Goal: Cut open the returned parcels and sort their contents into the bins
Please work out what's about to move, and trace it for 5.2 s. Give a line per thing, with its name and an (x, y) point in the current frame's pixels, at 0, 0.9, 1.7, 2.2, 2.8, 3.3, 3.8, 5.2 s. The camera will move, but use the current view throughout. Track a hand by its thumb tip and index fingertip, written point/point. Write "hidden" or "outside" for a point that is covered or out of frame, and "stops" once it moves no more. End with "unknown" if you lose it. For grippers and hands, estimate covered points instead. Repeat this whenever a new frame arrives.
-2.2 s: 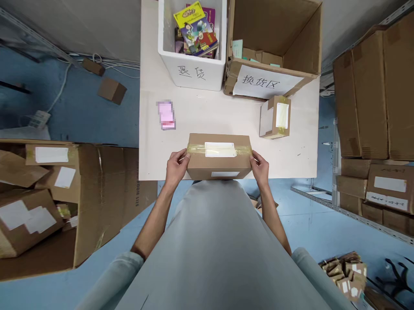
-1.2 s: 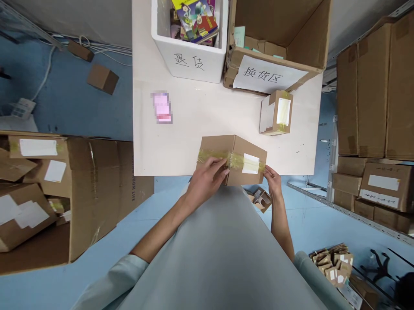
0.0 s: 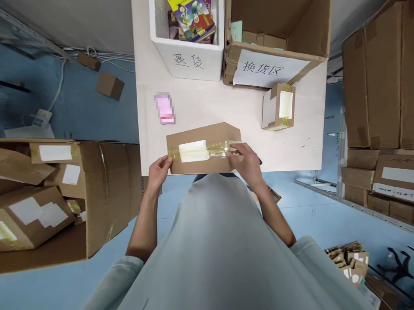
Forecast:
long taped cardboard parcel: (204, 149) (220, 156) (213, 148) (212, 146) (221, 145) (221, 145) (216, 145) (215, 145)
small taped cardboard parcel: (279, 107) (279, 107) (279, 107) (279, 107) (279, 109) (292, 110) (291, 106) (291, 106)
red and black utility knife: (259, 159) (259, 159) (259, 159) (259, 159) (259, 159) (259, 159) (251, 149) (199, 148)
left hand: (174, 157)/(172, 156) (194, 161)/(188, 153) (190, 143)/(188, 134) (256, 137)/(258, 128) (282, 130)/(275, 123) (293, 131)/(287, 122) (207, 140)/(197, 132) (194, 151)/(196, 141)
right hand: (227, 152)/(227, 146) (251, 161)/(252, 156) (259, 148)/(260, 145) (283, 132)/(285, 130) (282, 126)/(282, 120) (290, 129)/(295, 127) (246, 154)/(249, 147) (202, 149)/(208, 147)

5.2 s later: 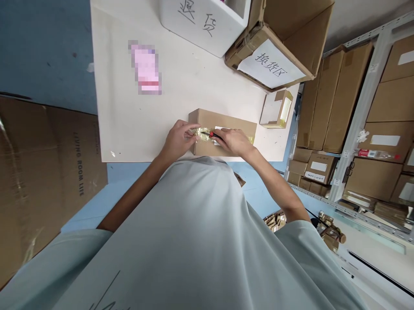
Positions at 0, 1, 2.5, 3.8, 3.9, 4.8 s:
long taped cardboard parcel: (222, 133) (223, 134) (228, 138) (223, 137) (217, 138) (244, 130)
red and black utility knife: (214, 135) (209, 132) (265, 144) (254, 145) (252, 145) (279, 137)
left hand: (198, 137)/(200, 126) (199, 137)/(198, 127) (209, 136)/(202, 129) (208, 129)/(199, 129) (202, 127)/(192, 129) (212, 129)/(212, 124)
right hand: (211, 137)/(212, 135) (216, 133)/(211, 134) (269, 147)/(259, 146) (252, 145)/(246, 144) (251, 145)/(244, 144) (278, 135)/(269, 135)

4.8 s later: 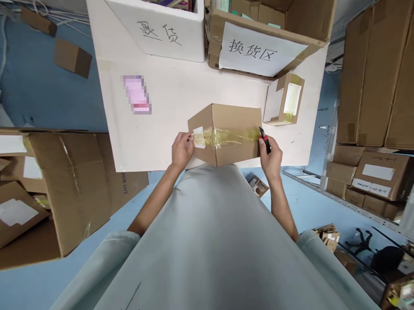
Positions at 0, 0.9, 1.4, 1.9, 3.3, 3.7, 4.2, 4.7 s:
red and black utility knife: (265, 140) (212, 155) (204, 153) (201, 153) (206, 157) (200, 156) (206, 155) (257, 146)
left hand: (192, 138)/(195, 132) (202, 127)/(203, 115) (202, 129)/(204, 117) (201, 128)/(202, 119) (203, 125)/(198, 117) (203, 125)/(195, 117) (202, 126)/(195, 117) (247, 138)/(249, 134)
right hand: (262, 138)/(257, 139) (207, 157)/(208, 150) (200, 155)/(207, 143) (202, 163)/(208, 153) (211, 164)/(207, 152) (207, 167)/(202, 150) (217, 161)/(204, 143) (255, 148)/(255, 138)

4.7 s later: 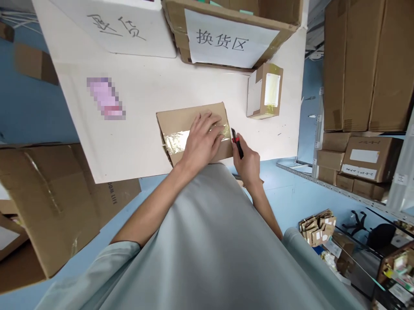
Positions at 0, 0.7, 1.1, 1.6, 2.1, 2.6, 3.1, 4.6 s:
long taped cardboard parcel: (193, 134) (192, 136) (193, 136) (194, 135) (195, 136) (200, 137) (201, 137) (205, 136)
red and black utility knife: (237, 143) (233, 141) (233, 146) (233, 155) (232, 143) (234, 139) (234, 134) (241, 149)
left hand: (224, 136)/(226, 131) (222, 137)/(228, 136) (220, 136)/(227, 137) (221, 137)/(227, 137) (224, 139)/(227, 136) (229, 140)/(232, 136) (228, 141)/(232, 137) (231, 139)/(234, 138)
right hand: (235, 145)/(235, 135) (232, 143)/(233, 138) (233, 149)/(234, 146) (235, 159)/(236, 153) (233, 147)/(235, 138) (236, 147)/(236, 136) (236, 140)/(236, 126) (243, 154)/(242, 147)

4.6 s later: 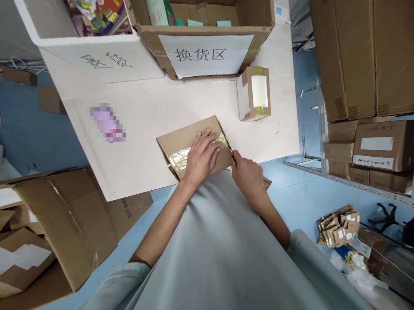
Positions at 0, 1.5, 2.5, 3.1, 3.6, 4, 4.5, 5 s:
long taped cardboard parcel: (193, 148) (191, 155) (187, 158) (190, 156) (193, 157) (194, 156) (192, 156) (188, 157)
red and black utility knife: (233, 156) (236, 161) (168, 163) (181, 162) (239, 150) (241, 147) (232, 151) (233, 152)
left hand: (220, 148)/(224, 146) (159, 170)/(157, 157) (164, 168)/(165, 157) (164, 168)/(165, 157) (163, 168)/(163, 158) (165, 166)/(161, 159) (162, 155)/(158, 161) (152, 158)/(148, 162)
right hand: (235, 161)/(235, 154) (233, 151)/(233, 151) (163, 167)/(170, 160) (187, 161)/(185, 159) (242, 151)/(237, 148) (241, 148)/(237, 147) (229, 150)/(224, 150) (232, 151)/(227, 151)

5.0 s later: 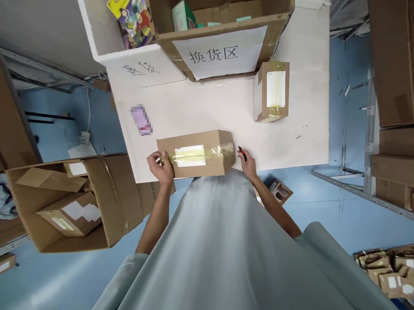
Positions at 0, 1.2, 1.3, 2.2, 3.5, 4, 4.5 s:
long taped cardboard parcel: (196, 154) (201, 147) (213, 144) (227, 144) (228, 147) (226, 148) (207, 158)
red and black utility knife: (243, 154) (243, 153) (255, 150) (212, 163) (220, 179) (274, 146) (244, 159)
left hand: (163, 152)/(161, 156) (169, 154)/(173, 151) (184, 152)/(187, 148) (203, 139)/(202, 129) (202, 139)/(204, 130) (205, 147)/(196, 129) (201, 151)/(186, 129)
right hand: (240, 152)/(237, 153) (241, 144)/(239, 148) (253, 142)/(250, 145) (208, 168)/(207, 153) (222, 190)/(223, 174) (272, 147)/(273, 137) (242, 163)/(244, 150)

